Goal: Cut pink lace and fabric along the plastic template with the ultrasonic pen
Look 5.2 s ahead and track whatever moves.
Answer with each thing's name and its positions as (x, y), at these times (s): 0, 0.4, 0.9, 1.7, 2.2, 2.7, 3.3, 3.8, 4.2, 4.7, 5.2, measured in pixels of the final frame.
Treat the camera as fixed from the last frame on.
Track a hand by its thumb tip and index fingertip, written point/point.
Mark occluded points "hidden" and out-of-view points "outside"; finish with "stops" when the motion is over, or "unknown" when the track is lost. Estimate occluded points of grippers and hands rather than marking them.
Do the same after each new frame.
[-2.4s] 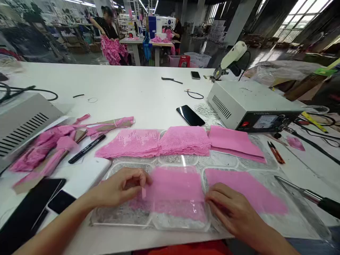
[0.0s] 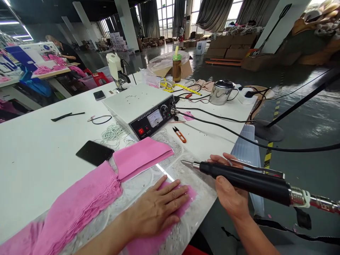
black ultrasonic pen: (246, 181) (255, 182) (267, 203) hidden hidden hidden hidden hidden hidden hidden hidden
left hand: (179, 220)/(191, 197) (182, 221)/(192, 197) (183, 223)/(191, 197) (184, 222)/(192, 197) (151, 240)/(161, 221) outside/(149, 243) outside/(150, 236) outside/(149, 236) outside/(149, 236) outside/(149, 233) outside/(149, 232)
right hand: (220, 174)/(225, 158) (238, 170)/(239, 159) (265, 188)/(252, 184) (256, 194)/(247, 187) unknown

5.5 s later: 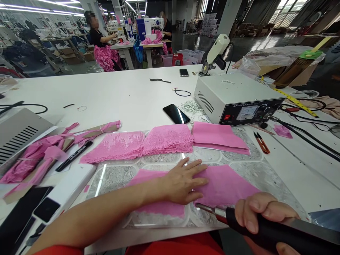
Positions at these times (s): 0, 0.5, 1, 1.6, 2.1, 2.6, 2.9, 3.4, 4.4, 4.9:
black ultrasonic pen: (283, 230) (284, 231) (283, 230) (276, 232) (262, 228) (254, 228) (254, 228) (251, 225) hidden hidden
left hand: (202, 198)/(208, 183) (205, 199)/(208, 182) (207, 199)/(210, 179) (207, 200)/(209, 179) (168, 206)/(175, 205) (163, 215)/(172, 205) (162, 215)/(172, 204) (163, 217)/(171, 204) (144, 202)/(155, 197) (109, 202)/(128, 198)
right hand: (284, 238)/(268, 218) (284, 240)/(270, 218) (288, 242)/(271, 220) (274, 242)/(266, 234) (268, 235)/(259, 220) (264, 237)/(248, 219) (262, 234)/(248, 219) (259, 231)/(248, 216) unknown

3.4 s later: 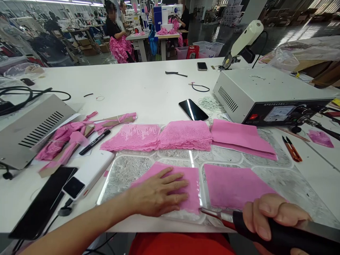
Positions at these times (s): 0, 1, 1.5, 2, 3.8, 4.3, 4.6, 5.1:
black ultrasonic pen: (288, 235) hidden hidden (186, 198) (135, 197) (129, 198) (126, 199) (187, 162)
left hand: (178, 210)/(186, 199) (161, 193)/(171, 189) (126, 188)/(143, 187) (131, 185)/(148, 181) (119, 194)/(139, 189) (123, 191)/(138, 188) (121, 193)/(138, 189) (130, 192)/(144, 186)

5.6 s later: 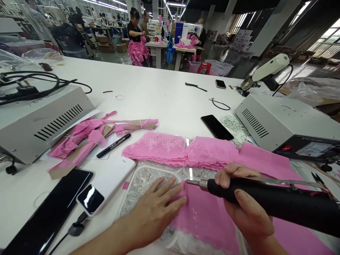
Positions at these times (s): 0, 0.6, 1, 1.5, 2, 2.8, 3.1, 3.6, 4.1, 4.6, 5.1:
black ultrasonic pen: (268, 199) (258, 196) (288, 197) outside outside outside outside outside outside outside outside
left hand: (173, 208)/(186, 199) (175, 210)/(187, 201) (168, 202)/(187, 199) (172, 203)/(189, 195) (217, 225)/(228, 213) (216, 227)/(231, 214) (214, 227)/(230, 213) (212, 226)/(236, 220) (216, 240)/(235, 226) (214, 239)/(235, 226) (158, 209)/(163, 193)
right hand: (238, 186)/(238, 177) (231, 185)/(231, 177) (245, 184)/(245, 174) (337, 225)/(334, 210) outside (337, 226)/(336, 213) (328, 221)/(331, 218) outside outside outside outside

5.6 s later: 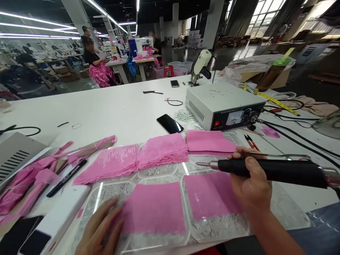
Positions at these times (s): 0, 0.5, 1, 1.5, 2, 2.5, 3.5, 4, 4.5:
black ultrasonic pen: (271, 170) (264, 171) (265, 180) stops
pink lace and fabric piece: (153, 208) (153, 208) (153, 208) (153, 208) (155, 214) (150, 214) (151, 216) (154, 218) (156, 216)
left hand: (117, 222)/(122, 207) (177, 192)/(183, 196) (180, 191)/(180, 200) (179, 198)/(180, 204) (180, 198)/(183, 201) (180, 195)/(178, 201) (176, 205)/(183, 206) (175, 204)/(183, 208) (174, 205)/(178, 205)
right hand: (244, 155)/(246, 151) (242, 166)/(246, 157) (227, 211)/(221, 214) (187, 213)/(184, 220) (185, 210)/(185, 215) (186, 210)/(185, 215) (182, 211)/(186, 221) stops

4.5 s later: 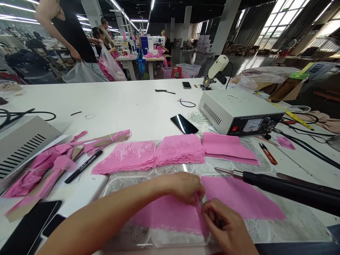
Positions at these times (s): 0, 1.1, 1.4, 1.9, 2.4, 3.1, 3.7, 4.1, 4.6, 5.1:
pink lace and fabric piece: (170, 212) (167, 209) (166, 206) (168, 206) (170, 207) (173, 207) (177, 207) (173, 204) (170, 202) (170, 202)
left hand: (193, 203)/(197, 204) (193, 203)/(196, 204) (190, 199)/(197, 202) (192, 199)/(199, 203) (192, 198)/(198, 204) (193, 196)/(198, 203) (193, 197)/(201, 203) (204, 209)/(209, 209) (205, 212)/(213, 210) (205, 214)/(211, 215)
right hand: (203, 210)/(204, 221) (202, 208)/(202, 218) (202, 208)/(206, 218) (203, 210)/(205, 218) (204, 216)/(204, 222) (205, 219)/(206, 226) (212, 213)/(209, 223) (210, 178)/(202, 175) (204, 176)/(202, 180) (207, 173)/(205, 177)

